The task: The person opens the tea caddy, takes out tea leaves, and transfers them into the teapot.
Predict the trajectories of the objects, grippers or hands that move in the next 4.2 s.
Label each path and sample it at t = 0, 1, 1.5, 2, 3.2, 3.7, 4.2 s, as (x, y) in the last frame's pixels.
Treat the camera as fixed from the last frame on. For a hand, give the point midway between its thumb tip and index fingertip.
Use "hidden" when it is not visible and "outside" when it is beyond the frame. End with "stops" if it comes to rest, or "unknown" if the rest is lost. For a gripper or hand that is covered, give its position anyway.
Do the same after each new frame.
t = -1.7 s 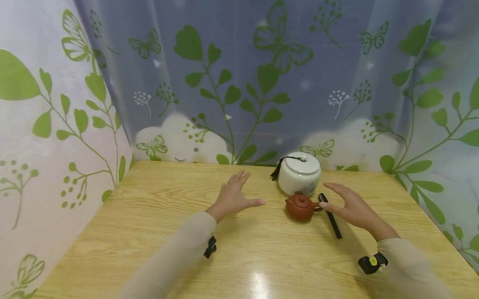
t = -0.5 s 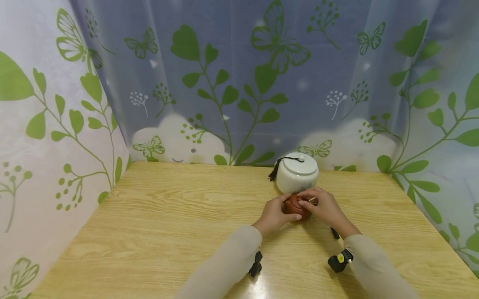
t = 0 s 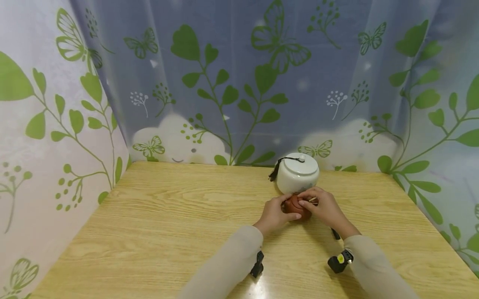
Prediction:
red clay teapot lid: (298, 201) (321, 215) (317, 229) stops
left hand: (294, 201) (293, 202) (293, 202) (293, 201) (284, 174) (287, 170) (289, 170)
right hand: (296, 197) (317, 209) (313, 224) (313, 224) (319, 183) (307, 164) (299, 157)

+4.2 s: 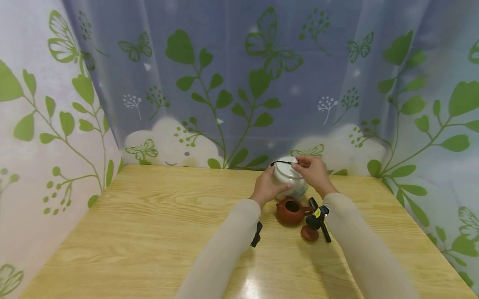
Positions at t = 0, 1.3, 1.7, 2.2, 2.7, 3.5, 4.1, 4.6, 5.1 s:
white tea caddy lid with tassel: (290, 167) (287, 167) (287, 166) (287, 166) (288, 167) (288, 166) (284, 161) (290, 158) (312, 156)
right hand: (292, 160) (289, 160) (289, 160) (289, 159) (289, 159) (289, 159) (287, 154) (292, 152) (315, 150)

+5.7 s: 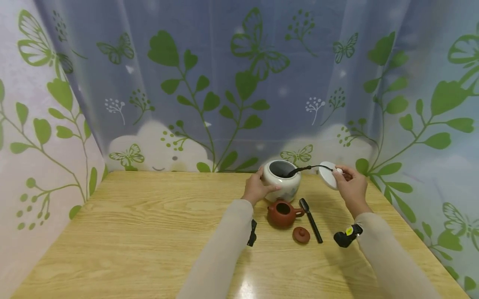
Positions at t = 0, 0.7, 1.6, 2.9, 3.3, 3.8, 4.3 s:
white tea caddy lid with tassel: (330, 175) (344, 202) (346, 210) stops
dark wooden tea scoop: (311, 220) (311, 220) (311, 220) (312, 220) (312, 220) (314, 215) (321, 211)
right hand: (330, 168) (341, 193) (343, 200) (309, 218) (311, 222) (315, 214) (319, 203)

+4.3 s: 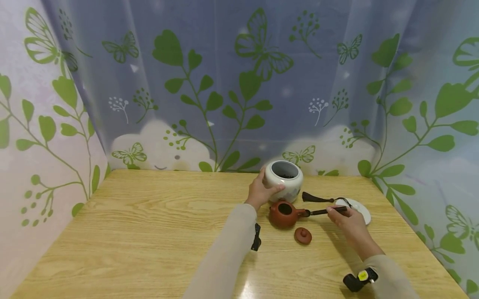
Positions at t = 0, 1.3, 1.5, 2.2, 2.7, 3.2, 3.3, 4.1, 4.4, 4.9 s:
dark wooden tea scoop: (323, 212) (327, 179) (319, 172) (297, 169) (295, 171) stops
right hand: (322, 204) (329, 172) (321, 167) (296, 163) (294, 170) (291, 168) (291, 168) (293, 172) (295, 171) (299, 169)

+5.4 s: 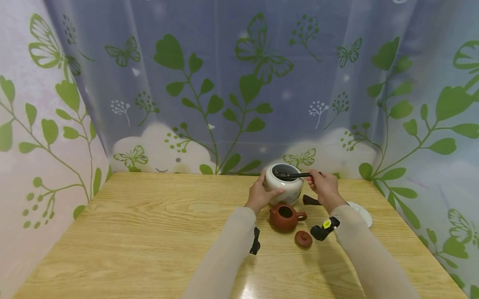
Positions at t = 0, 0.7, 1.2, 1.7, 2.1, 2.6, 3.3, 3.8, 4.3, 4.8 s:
dark wooden tea scoop: (299, 175) (295, 176) (298, 175) (295, 177) (296, 177) (301, 175) (304, 173) (308, 172) (312, 178) (311, 198)
scoopful of dark tea leaves: hidden hidden hidden hidden hidden (285, 177) (286, 174) (288, 173) (291, 180) (291, 200)
right hand: (306, 170) (294, 173) (289, 176) (294, 173) (297, 172) (305, 170) (309, 169) (315, 167) (320, 172) (316, 189)

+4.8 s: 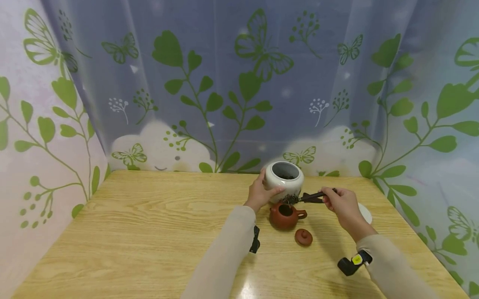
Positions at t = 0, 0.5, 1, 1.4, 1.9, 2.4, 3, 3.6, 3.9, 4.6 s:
dark wooden tea scoop: (311, 196) (309, 202) (306, 202) (302, 200) (306, 200) (315, 186) (307, 170) (297, 173) stops
scoopful of dark tea leaves: (291, 199) (290, 206) (288, 209) hidden hidden hidden hidden hidden hidden hidden
right hand: (316, 187) (314, 192) (310, 193) (303, 188) (311, 188) (321, 178) (313, 164) (292, 170) (291, 172) (295, 171)

